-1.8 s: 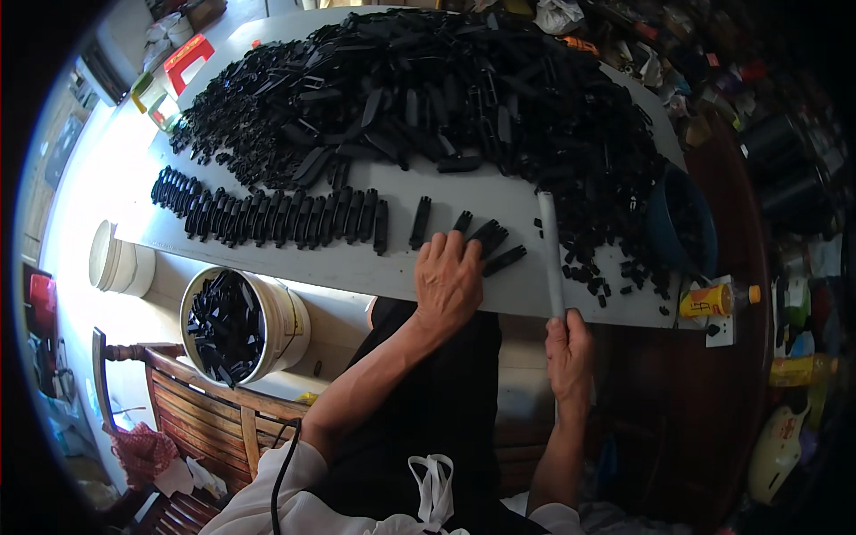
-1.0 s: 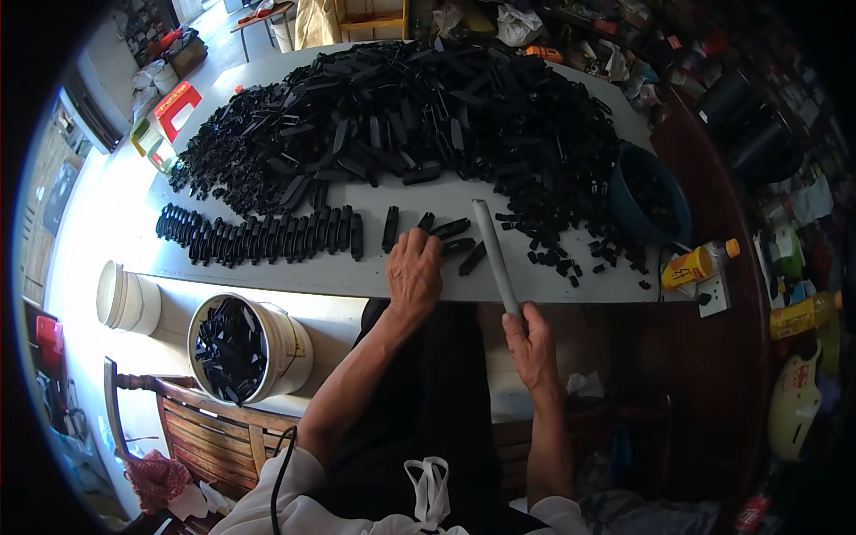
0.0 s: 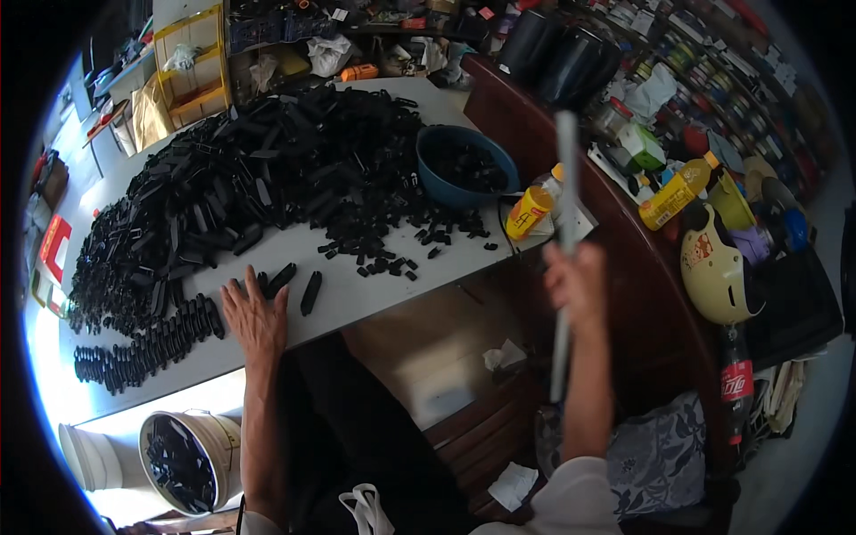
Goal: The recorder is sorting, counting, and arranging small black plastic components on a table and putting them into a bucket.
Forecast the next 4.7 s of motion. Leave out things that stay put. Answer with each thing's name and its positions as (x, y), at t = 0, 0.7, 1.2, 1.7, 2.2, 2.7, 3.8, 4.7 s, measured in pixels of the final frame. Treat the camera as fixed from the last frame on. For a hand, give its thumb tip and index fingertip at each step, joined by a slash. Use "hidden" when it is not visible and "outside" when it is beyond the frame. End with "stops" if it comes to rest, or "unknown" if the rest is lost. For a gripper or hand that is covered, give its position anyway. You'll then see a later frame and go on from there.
long grey rod: (564, 254) (605, 264) (480, 316) (412, 321) (357, 370) (329, 363) (336, 310) (306, 318)
handful of black plastic components: (267, 284) (312, 268) (295, 281) (203, 336) (168, 448) hidden hidden hidden
black plastic component: (215, 318) (215, 318) (215, 318) (215, 318) (215, 318) (212, 313) (245, 317) (249, 311)
left hand: (281, 290)/(245, 267) (342, 287)/(319, 258) (302, 288)/(292, 265) (214, 343)/(189, 332) (168, 440)/(151, 428) (240, 328)/(219, 323) (264, 332)/(251, 323) (250, 329)/(235, 319)
right hand: (544, 239)/(552, 254) (587, 237)/(590, 225) (463, 317)/(458, 304) (399, 332)/(392, 322) (349, 383)/(342, 375) (323, 372)/(328, 368) (329, 316)/(344, 318) (299, 321)/(315, 321)

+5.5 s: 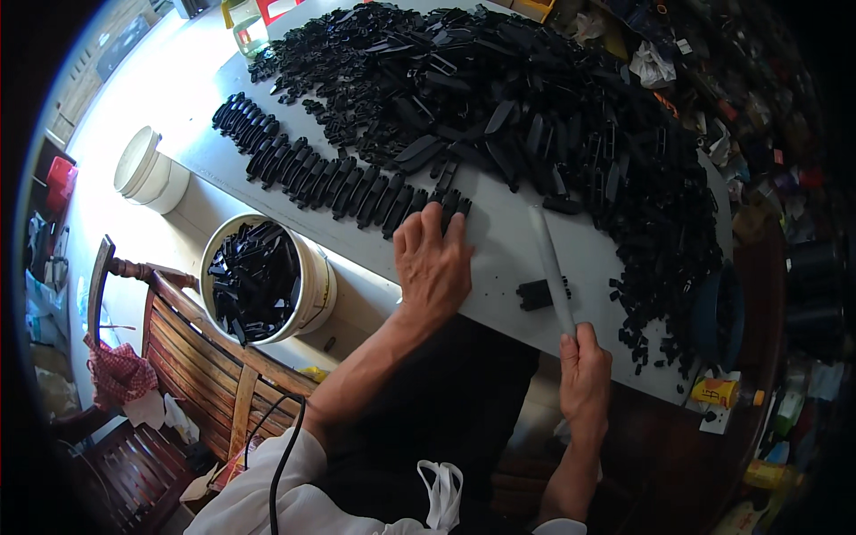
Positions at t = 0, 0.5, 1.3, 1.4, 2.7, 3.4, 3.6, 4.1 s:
long grey rod: (570, 332) (561, 314) (543, 319) (539, 319) (534, 303) (549, 311) (527, 311) (516, 303)
black plastic component: (457, 218) (490, 255) (508, 268) stops
black plastic component: (442, 215) (442, 215) (467, 234) (473, 241) (497, 261) stops
black plastic component: hidden (427, 216) (427, 216) (427, 216) (461, 240) (490, 252) stops
black plastic component: hidden hidden (412, 216) (412, 216) (412, 216) (418, 207) (435, 228) (448, 241)
left hand: (472, 253)/(468, 216) (481, 279)/(485, 259) (464, 262)/(466, 231) (467, 266)/(469, 242) (455, 262)/(451, 245) (444, 245)/(430, 220) (430, 247)/(420, 231) (443, 258)/(434, 246)
right hand: (564, 330)/(570, 347) (548, 314)/(557, 328) (539, 314)/(547, 334) (535, 312)/(543, 331) (529, 297)/(538, 315) (543, 305)/(550, 324) (520, 304)/(530, 323) (514, 295)/(525, 311)

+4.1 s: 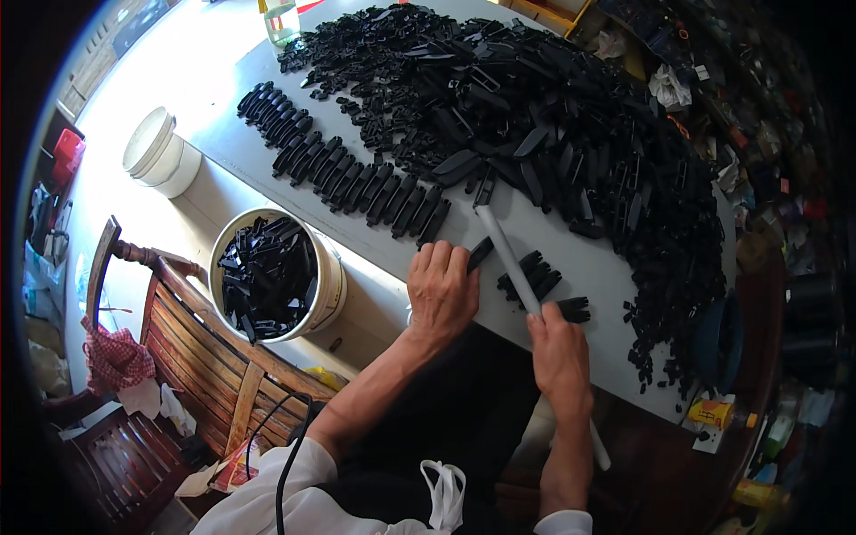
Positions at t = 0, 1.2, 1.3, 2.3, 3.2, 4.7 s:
long grey rod: (539, 321) (552, 310) (557, 309) (525, 304) (529, 287) (514, 304)
black plastic component: (477, 255) (503, 265) (503, 265) hidden hidden hidden
black plastic component: (433, 223) (466, 247) (467, 247) (479, 259) hidden hidden
black plastic component: (424, 211) (424, 211) (424, 211) (452, 239) (473, 248) hidden
black plastic component: hidden (407, 212) (407, 212) (407, 212) (444, 228) hidden
black plastic component: hidden hidden hidden hidden (403, 201) (432, 226)
left hand: (470, 272)/(464, 260) (461, 265)/(452, 251) (466, 268)/(457, 251) (449, 255)/(443, 229) (439, 247)/(430, 235) (425, 238)/(426, 233)
right hand: (538, 313)/(546, 329) (546, 302)/(552, 319) (549, 304)/(555, 320) (518, 297)/(530, 313) (520, 287)/(529, 302) (511, 309)/(524, 323)

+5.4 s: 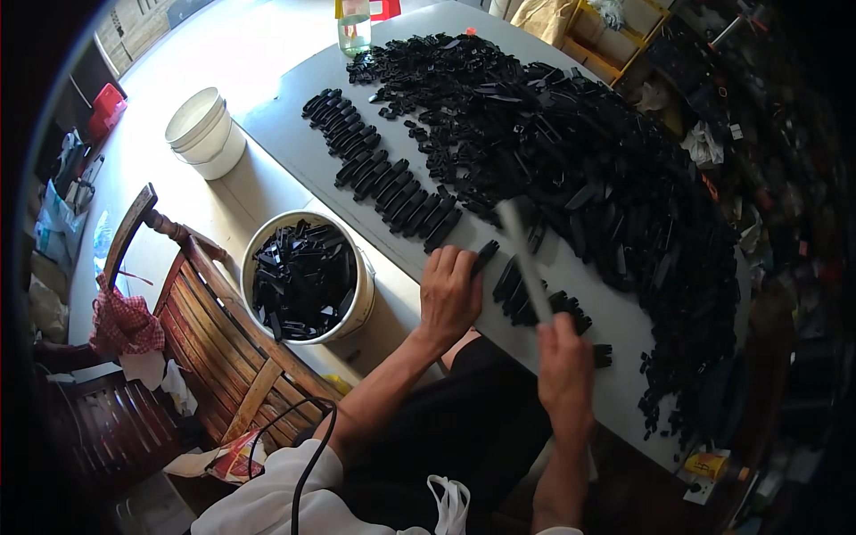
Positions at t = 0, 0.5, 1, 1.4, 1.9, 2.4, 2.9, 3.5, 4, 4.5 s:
long grey rod: (548, 325) (565, 330) (544, 315) (561, 311) (542, 322) (536, 310) (635, 341) stops
black plastic component: (443, 230) (443, 230) (468, 247) (476, 254) (483, 260) (483, 260) hidden hidden hidden hidden
black plastic component: (436, 217) (436, 217) (436, 217) (436, 217) (454, 240) (458, 249) (482, 252) hidden hidden hidden
bunch of black plastic components: hidden hidden hidden hidden hidden hidden (534, 296) (539, 297) (492, 287) (315, 282)
left hand: (474, 274)/(473, 258) (471, 267)/(464, 241) (461, 265)/(453, 252) (470, 268)/(460, 255) (454, 256)/(451, 244) (452, 263)/(449, 238) (485, 260)/(475, 218) (533, 291)/(523, 246) (490, 269)/(468, 242) (282, 259)/(287, 251)
right hand: (544, 323)/(551, 339) (561, 326)/(568, 343) (530, 311)/(541, 327) (556, 308)/(562, 328) (538, 315)/(548, 332) (536, 302)/(544, 319) (631, 337)/(632, 347) (593, 346)/(625, 321) (486, 312)/(497, 268) (324, 318)/(316, 284)

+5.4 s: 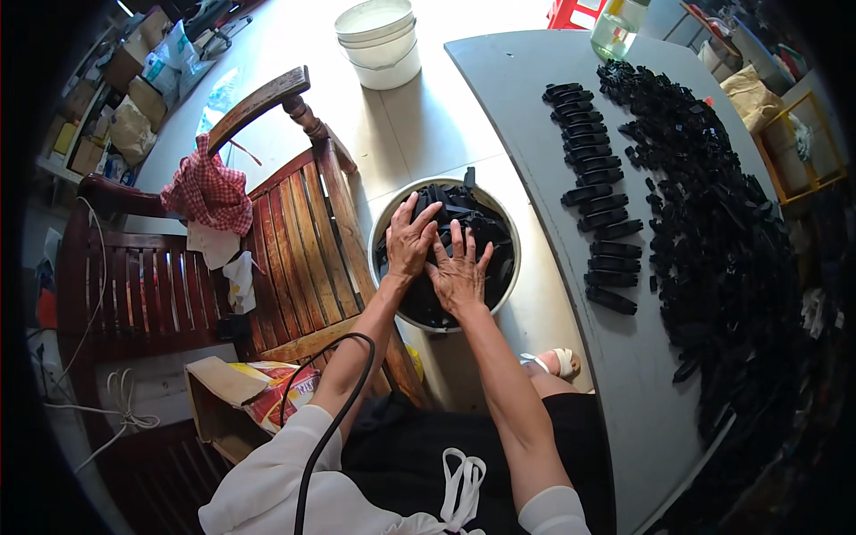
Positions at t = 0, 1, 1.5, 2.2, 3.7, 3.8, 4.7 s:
long grey rod: (695, 472) (695, 472) (695, 472) (695, 472) (695, 472) (695, 472) (671, 482)
black plastic component: (469, 178) (469, 178) (469, 178) (494, 197) hidden hidden hidden
black plastic component: (611, 300) (611, 300) (611, 300) (611, 300) (611, 300) (611, 300) (612, 277)
left hand: (435, 227)/(436, 206) (345, 216)/(332, 202) (348, 236)/(326, 211) (338, 245)/(318, 216) (397, 186)/(388, 167) (463, 198)/(455, 165) (601, 277)/(614, 222)
right hand: (425, 267)/(432, 233) (535, 229)/(535, 235) (510, 195)/(509, 195) (499, 209)/(495, 207) (594, 444)/(603, 433) (624, 466)/(632, 457) (669, 470)/(678, 473)

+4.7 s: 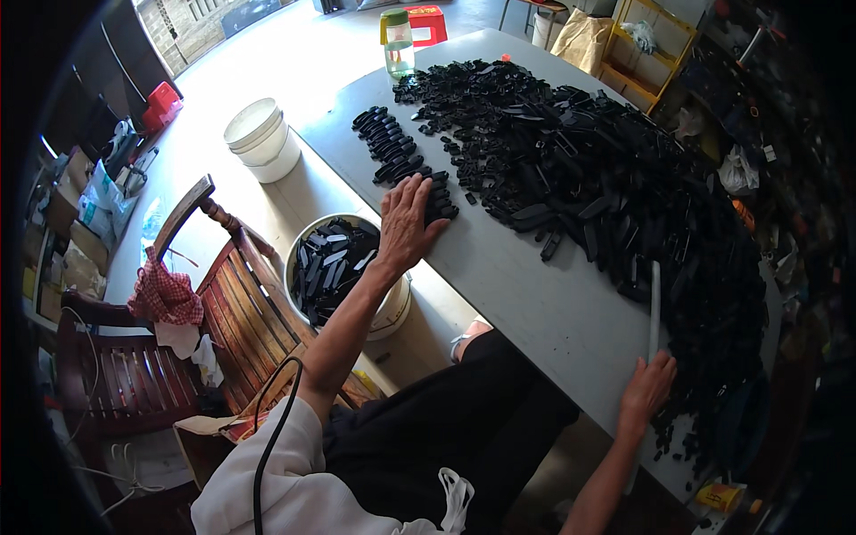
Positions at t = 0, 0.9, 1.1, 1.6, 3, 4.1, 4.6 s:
long grey rod: (653, 368) (615, 412) (604, 418) (607, 413) (609, 382) (585, 377) (590, 373)
black plastic component: (443, 214) (523, 297) (530, 302) (576, 325) (591, 339) stops
black plastic component: hidden (512, 282) (521, 285) (529, 290) (550, 306) (571, 319) (571, 319)
black plastic component: hidden (509, 273) (509, 273) (509, 273) (509, 273) (530, 291) (537, 297)
left hand: (444, 223)/(427, 178) (506, 316)/(504, 292) (515, 319)/(519, 297) (550, 338)/(564, 321) (537, 317)/(541, 304) (517, 302)/(520, 286) (527, 310)/(529, 298)
right hand: (643, 360)/(656, 357) (612, 410)/(605, 414) (601, 414)/(597, 422) (600, 406)/(603, 413) (593, 379)/(600, 390) (578, 374)/(583, 386) (584, 369)/(589, 382)

